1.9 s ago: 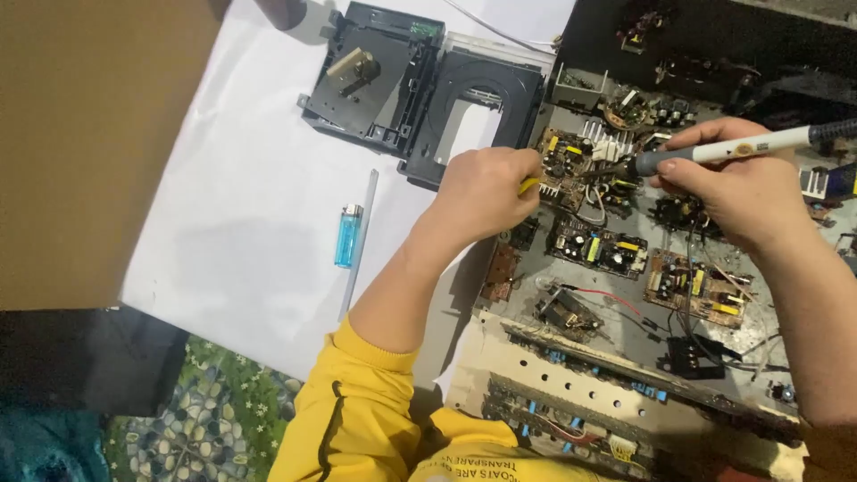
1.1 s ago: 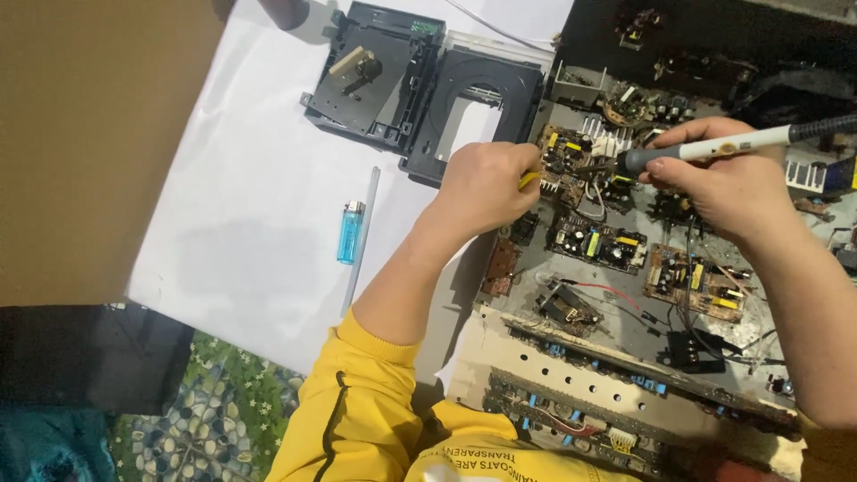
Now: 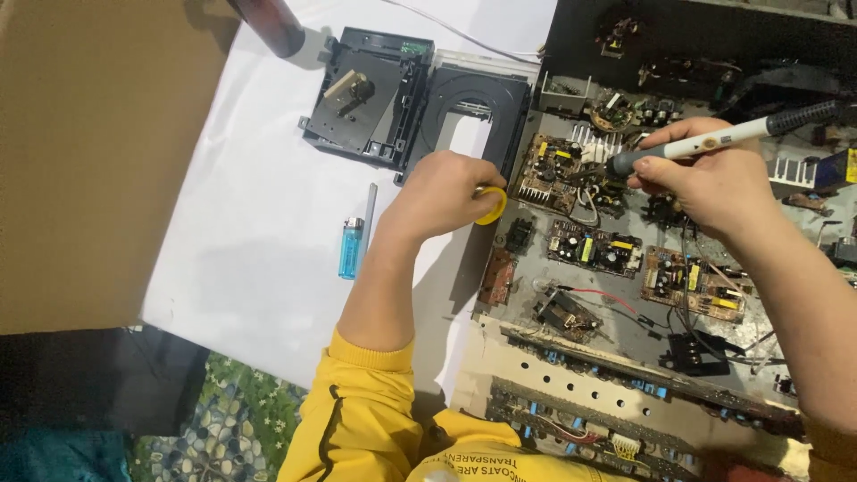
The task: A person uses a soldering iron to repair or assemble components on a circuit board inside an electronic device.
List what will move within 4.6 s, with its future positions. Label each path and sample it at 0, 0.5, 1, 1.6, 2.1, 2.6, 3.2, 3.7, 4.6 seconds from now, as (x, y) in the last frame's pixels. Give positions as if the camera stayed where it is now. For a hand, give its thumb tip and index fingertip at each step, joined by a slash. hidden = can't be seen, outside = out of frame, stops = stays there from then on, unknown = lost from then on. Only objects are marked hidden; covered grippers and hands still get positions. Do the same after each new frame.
white and grey soldering iron: (684, 147) (691, 147) (678, 154) (676, 155) (673, 156) (671, 157) (673, 154) (703, 149) (691, 155)
yellow solder wire spool: (491, 205) (491, 191) (490, 189) (493, 184) (492, 184) (491, 184) (482, 184) hidden hidden
left hand: (491, 193)/(498, 192) (488, 178)/(499, 183) (487, 174)/(495, 182) (486, 163)/(497, 171) (483, 162)/(490, 179) (485, 165)/(496, 171) (473, 164)/(487, 172) (516, 184)/(502, 206) (517, 215)/(519, 233)

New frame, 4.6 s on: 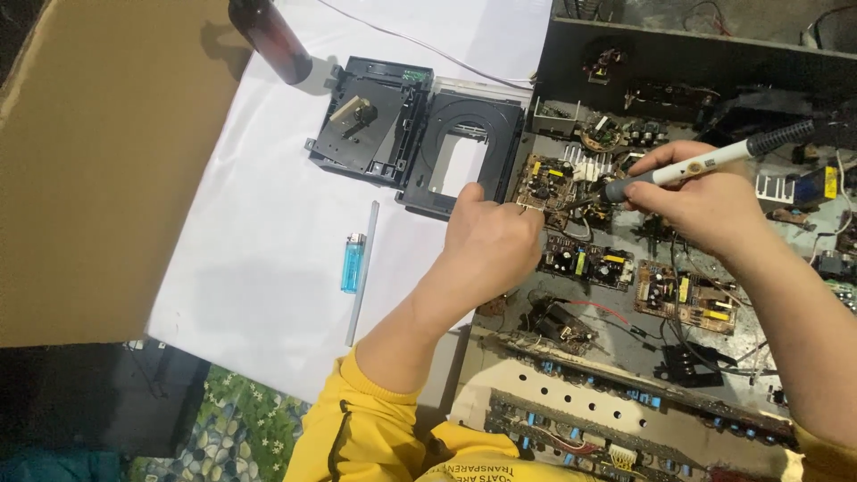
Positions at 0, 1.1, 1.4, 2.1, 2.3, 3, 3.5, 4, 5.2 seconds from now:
left hand: (511, 229)/(513, 247) (523, 223)/(517, 245) (521, 224)/(514, 246) (524, 222)/(514, 246) (522, 222)/(517, 245) (523, 221)/(517, 244) (527, 220)/(518, 245) (528, 219)/(513, 244) (473, 190)/(497, 194)

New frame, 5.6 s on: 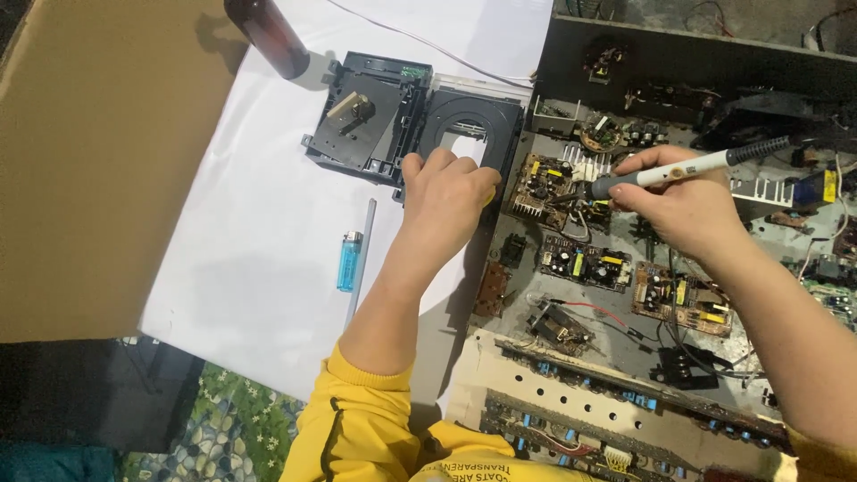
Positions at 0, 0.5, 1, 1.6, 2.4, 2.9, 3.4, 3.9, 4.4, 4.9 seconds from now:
white and grey soldering iron: (656, 175) (654, 176) (653, 176) (654, 175) (649, 177) (647, 180) (651, 178) (648, 173) (652, 167) (665, 158)
left hand: (471, 187)/(481, 197) (465, 192)/(478, 208) (473, 185)/(480, 210) (478, 186)/(474, 215) (465, 182)/(473, 207) (472, 183)/(474, 206) (460, 182)/(462, 207) (466, 181)/(471, 203) (471, 188)/(469, 216) (475, 179)/(479, 199)
right hand: (612, 193)/(617, 179) (611, 193)/(616, 180) (609, 193)/(614, 179) (611, 192)/(615, 179) (606, 189)/(612, 176) (603, 194)/(604, 177) (608, 191)/(611, 175) (606, 189)/(612, 166) (614, 183)/(621, 163) (632, 164)/(633, 152)

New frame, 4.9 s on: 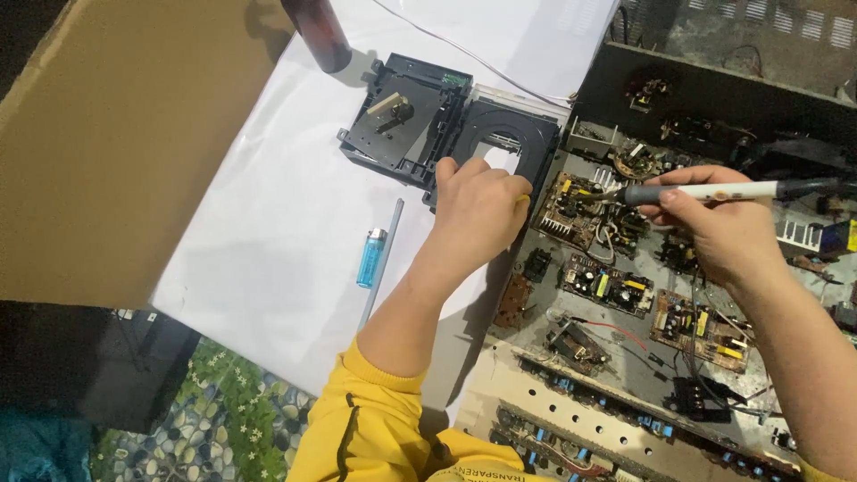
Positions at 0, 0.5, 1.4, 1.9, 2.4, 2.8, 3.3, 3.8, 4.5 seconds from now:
white and grey soldering iron: (698, 193) (677, 199) (732, 176) outside outside (710, 47) (670, 174) (648, 190) (642, 196)
left hand: (510, 191)/(510, 212) (513, 195)/(508, 220) (521, 209)/(525, 202) (519, 210)/(522, 203) (500, 210)/(511, 205) (506, 200)/(510, 220) (503, 203)/(503, 223) (512, 205)/(511, 226) (517, 209)/(514, 230)
right hand: (663, 194)/(666, 183) (645, 205)/(643, 187) (719, 160)/(700, 162) outside unknown

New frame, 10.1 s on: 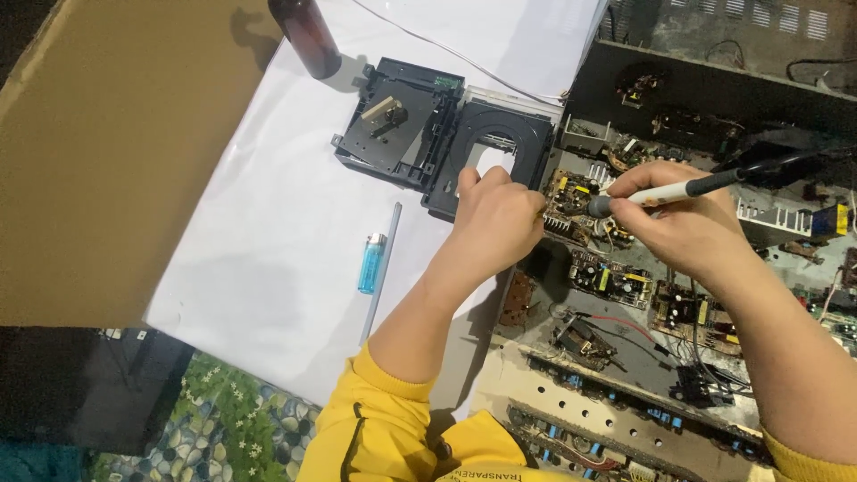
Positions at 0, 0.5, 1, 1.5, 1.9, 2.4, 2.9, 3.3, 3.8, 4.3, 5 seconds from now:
white and grey soldering iron: (657, 194) (656, 196) (652, 198) (689, 180) (678, 187) (669, 190) stops
left hand: (525, 213)/(518, 232) (523, 215)/(517, 232) (522, 214)/(515, 233) (535, 214)/(536, 234) (542, 226)/(534, 250) (541, 225)/(537, 250) (545, 232)/(545, 257) (555, 235)/(549, 249) stops
right hand: (615, 201)/(611, 203) (613, 201)/(607, 202) (612, 204)/(606, 203) (640, 193)/(635, 190) (640, 200)/(633, 202) (632, 203)/(625, 206) stops

